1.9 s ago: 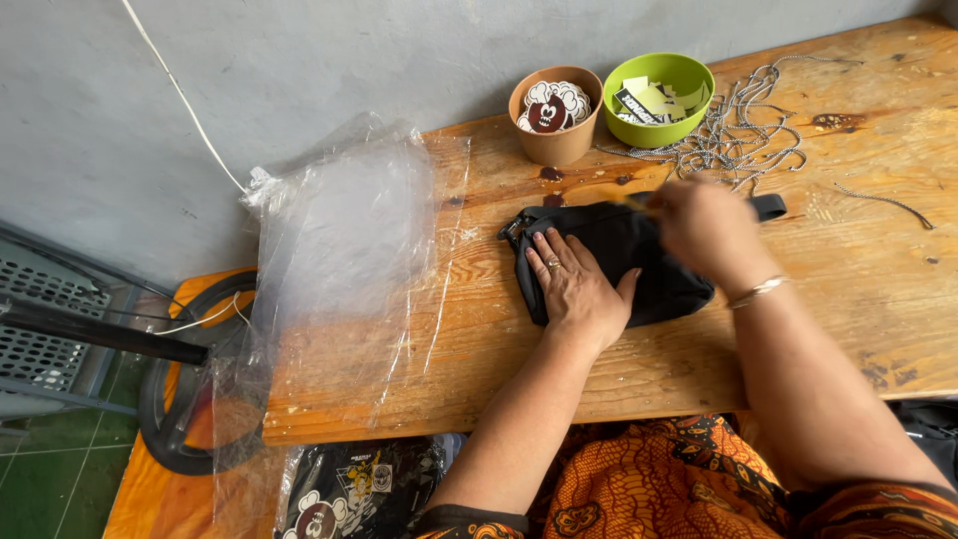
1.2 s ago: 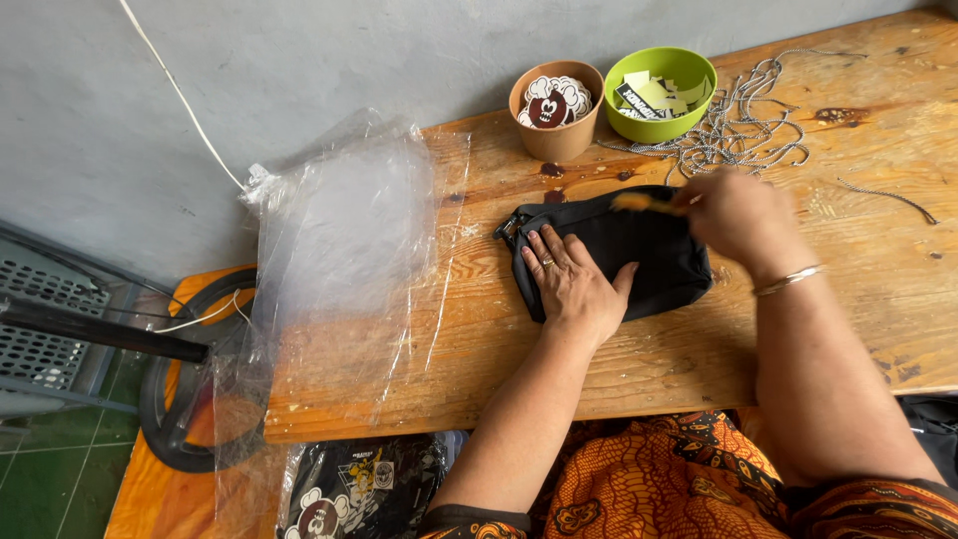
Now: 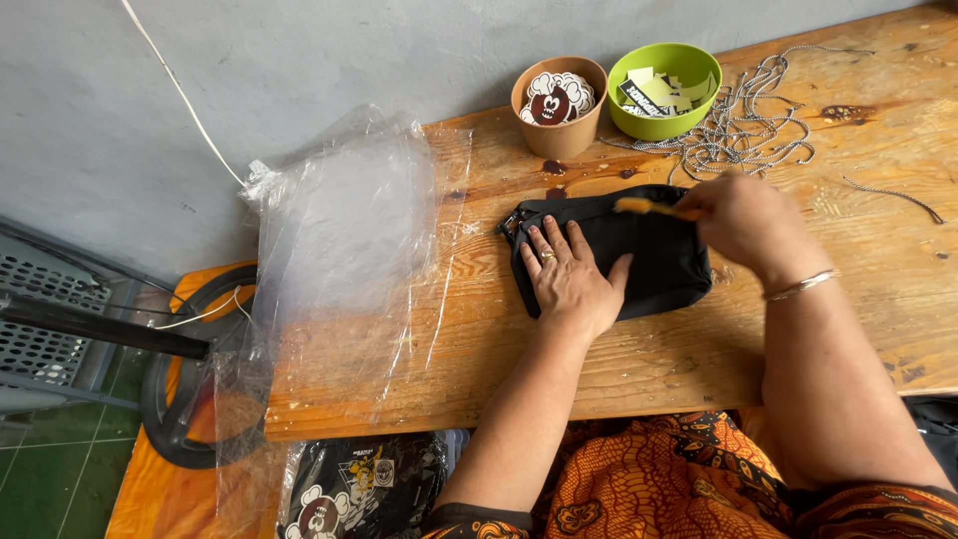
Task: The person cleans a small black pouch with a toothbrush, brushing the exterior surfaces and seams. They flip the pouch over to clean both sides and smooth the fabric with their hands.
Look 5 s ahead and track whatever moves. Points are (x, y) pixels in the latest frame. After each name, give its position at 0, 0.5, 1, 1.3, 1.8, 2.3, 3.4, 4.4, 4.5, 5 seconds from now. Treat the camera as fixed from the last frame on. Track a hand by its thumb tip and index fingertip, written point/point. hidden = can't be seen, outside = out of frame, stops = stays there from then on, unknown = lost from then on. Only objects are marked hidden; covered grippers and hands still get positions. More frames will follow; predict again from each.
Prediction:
black zip pouch: (614, 250) (600, 255) (605, 253) (598, 250) (601, 250) (598, 247) (606, 227) (597, 227) (597, 231) (585, 250)
orange toothbrush: (681, 213) (615, 246) (657, 277) (706, 204) (692, 232) (645, 227) (723, 194) (605, 181) (605, 192) (630, 210)
left hand: (627, 255)/(567, 223) (579, 217)/(578, 206) (596, 222)/(569, 204) (587, 231)/(562, 200) (594, 236)/(564, 206) (518, 202)/(537, 215) (584, 246)/(571, 209) (624, 269)/(606, 232) (624, 270)/(603, 238) (603, 254)/(571, 200)
right hand: (695, 215)/(677, 212) (625, 247)/(621, 246) (673, 277)/(662, 278) (719, 211)/(714, 202) (711, 232)/(696, 230) (653, 231)/(653, 225) (747, 214)/(738, 195) (615, 182)/(608, 186) (618, 192)/(613, 188) (641, 207)/(642, 204)

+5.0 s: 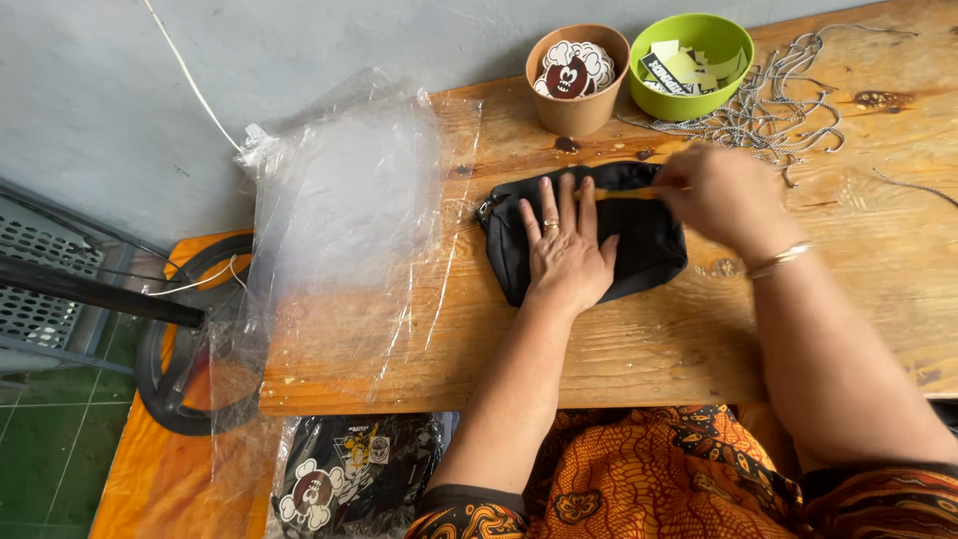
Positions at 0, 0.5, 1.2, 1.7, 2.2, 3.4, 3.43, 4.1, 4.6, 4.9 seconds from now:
black zip pouch: (596, 234) (596, 235) (596, 235) (595, 235) (596, 235) (636, 230) (637, 231) (634, 234) (632, 224) (627, 213)
orange toothbrush: (647, 193) (680, 209) (708, 183) (680, 173) (692, 185) (694, 184) (684, 182) (651, 186) (716, 171) (649, 181)
left hand: (615, 239)/(585, 180) (619, 235)/(581, 190) (607, 235)/(592, 194) (611, 239)/(575, 186) (613, 245)/(578, 195) (646, 254)/(544, 195) (648, 254)/(545, 195) (650, 252)/(544, 193) (590, 224)/(537, 202) (582, 210)/(547, 181)
right hand: (659, 190)/(660, 188) (710, 200)/(704, 201) (742, 178)/(739, 180) (704, 174)/(707, 172) (717, 179)/(718, 175) (717, 179)/(721, 175) (699, 179)/(704, 176) (659, 181)/(672, 180) (739, 171)/(740, 174) (670, 184)/(670, 179)

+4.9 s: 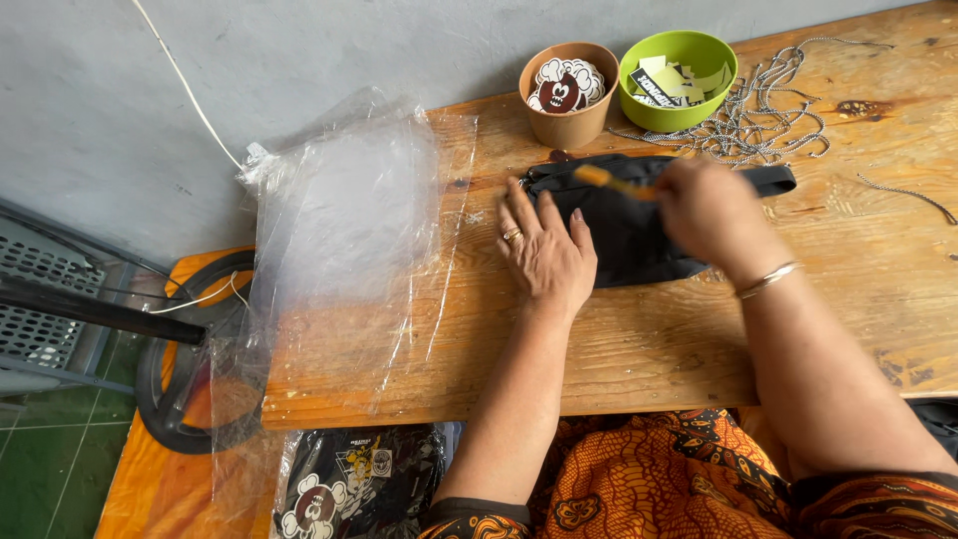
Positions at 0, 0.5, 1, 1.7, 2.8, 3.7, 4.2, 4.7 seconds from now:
black zip pouch: (620, 222) (617, 218) (614, 219) (606, 223) (601, 226) (603, 229) (598, 242) (600, 240)
orange toothbrush: (641, 190) (702, 193) (677, 239) (704, 208) (702, 242) (678, 225) (705, 186) (691, 193)
left hand: (576, 219)/(541, 193) (588, 213)/(553, 204) (577, 231)/(561, 201) (572, 235)/(559, 207) (575, 239)/(540, 210) (578, 230)/(538, 228) (583, 242)/(556, 206) (587, 243)/(551, 204)
right hand: (661, 193)/(661, 188) (731, 193)/(724, 193) (704, 233)/(700, 236) (741, 205)/(733, 207) (736, 236)/(744, 239) (703, 222)/(705, 225) (735, 186)/(739, 184) (723, 191)/(719, 191)

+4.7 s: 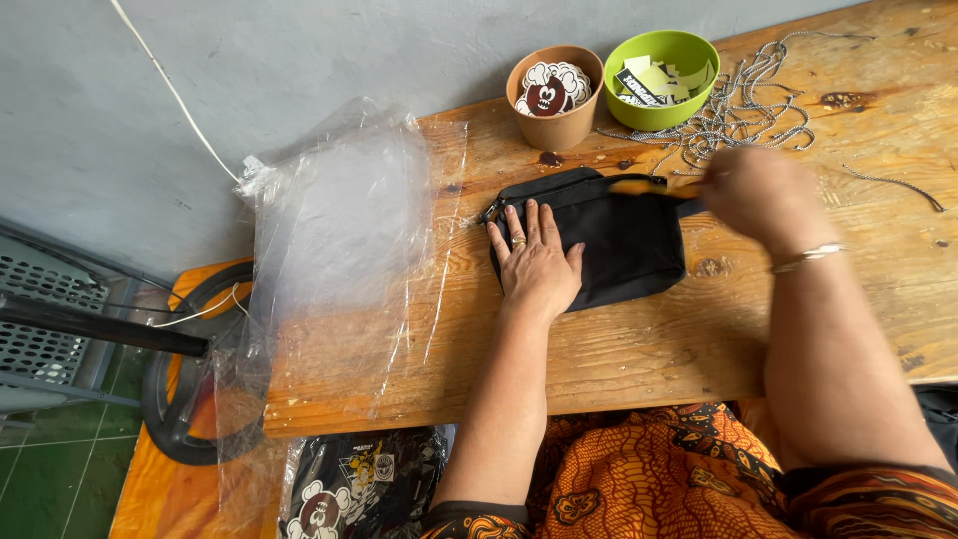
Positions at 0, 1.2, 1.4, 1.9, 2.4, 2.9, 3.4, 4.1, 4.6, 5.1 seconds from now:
black zip pouch: (591, 241) (592, 237) (593, 237) (592, 238) (594, 237) (594, 238) (595, 237) (592, 240) (604, 246) (609, 292)
orange toothbrush: (680, 192) (646, 217) (603, 248) (696, 241) (721, 259) (707, 229) (706, 200) (704, 212) (704, 192) (720, 252)
left hand: (578, 244)/(542, 207) (539, 208)/(540, 200) (545, 207)/(540, 203) (562, 222)/(547, 207) (573, 241)/(547, 207) (570, 217)/(550, 209) (569, 226)/(550, 210) (572, 244)/(548, 211) (537, 209)/(474, 207) (551, 231)/(547, 211)
right hand: (711, 189)/(707, 189) (673, 213)/(674, 216) (615, 246)/(616, 243) (734, 234)/(740, 237) (757, 255)/(764, 261) (729, 235)/(729, 230) (725, 225)/(719, 198) (716, 241)/(713, 208) (678, 236)/(695, 227) (733, 279)/(772, 300)

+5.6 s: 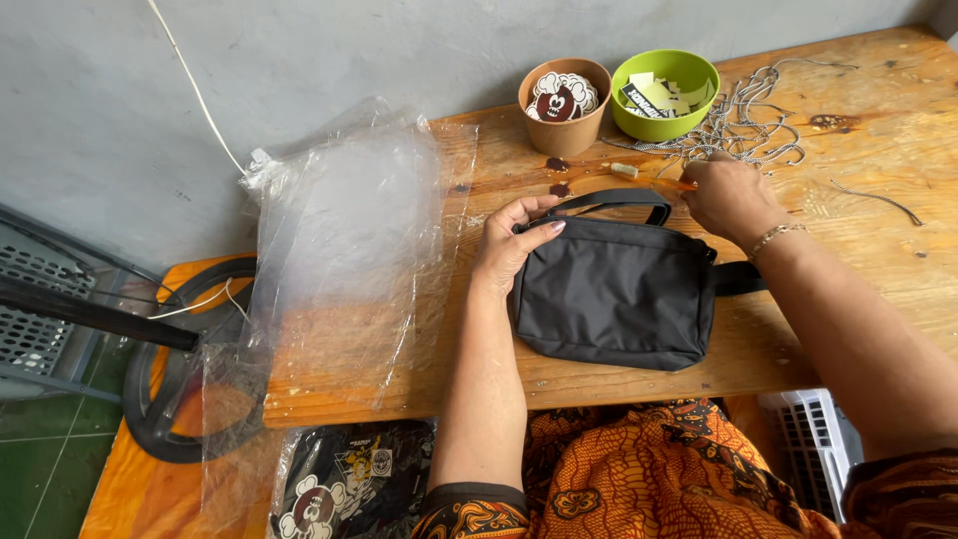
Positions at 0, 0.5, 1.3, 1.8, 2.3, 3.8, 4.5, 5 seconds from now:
black zip pouch: (614, 292) (617, 276) (622, 281) (635, 293) (631, 292) (637, 310) (630, 286) (628, 284)
left hand: (564, 227)/(552, 197) (561, 215)/(543, 184) (569, 221)/(560, 201) (585, 250)/(576, 223) (577, 239)/(570, 218) (595, 234)/(590, 243) (578, 238)/(573, 228) (575, 237)/(569, 228)
right hand: (684, 192)/(685, 181) (641, 198)/(628, 168) (642, 234)/(631, 200) (613, 252)/(616, 249) (600, 244)/(603, 245) (595, 262)/(603, 267) (636, 236)/(671, 241) (637, 230)/(659, 232)

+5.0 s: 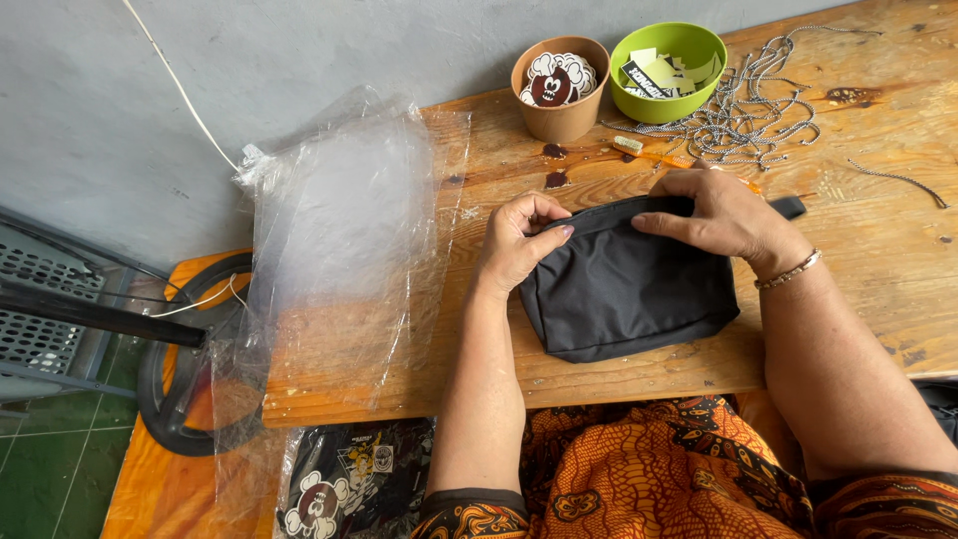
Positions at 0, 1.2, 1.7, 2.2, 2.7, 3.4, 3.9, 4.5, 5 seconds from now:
black zip pouch: (629, 279) (572, 193) (623, 234) (643, 267) (630, 240) (623, 248) stops
left hand: (572, 230)/(566, 221) (597, 205)/(564, 203) (574, 215)/(576, 197) (597, 257)/(586, 246) (569, 215)/(555, 194) (560, 219)/(542, 184) (560, 207)/(552, 197) (553, 209)/(544, 198) (548, 211)/(534, 186)
right hand: (637, 222)/(661, 222) (570, 257)/(583, 256) (644, 167)/(706, 69) (671, 175)/(689, 169) (673, 180)/(692, 171) (633, 186)/(673, 131) (611, 239)/(655, 188) (615, 278)/(651, 221) (542, 281)/(558, 223)

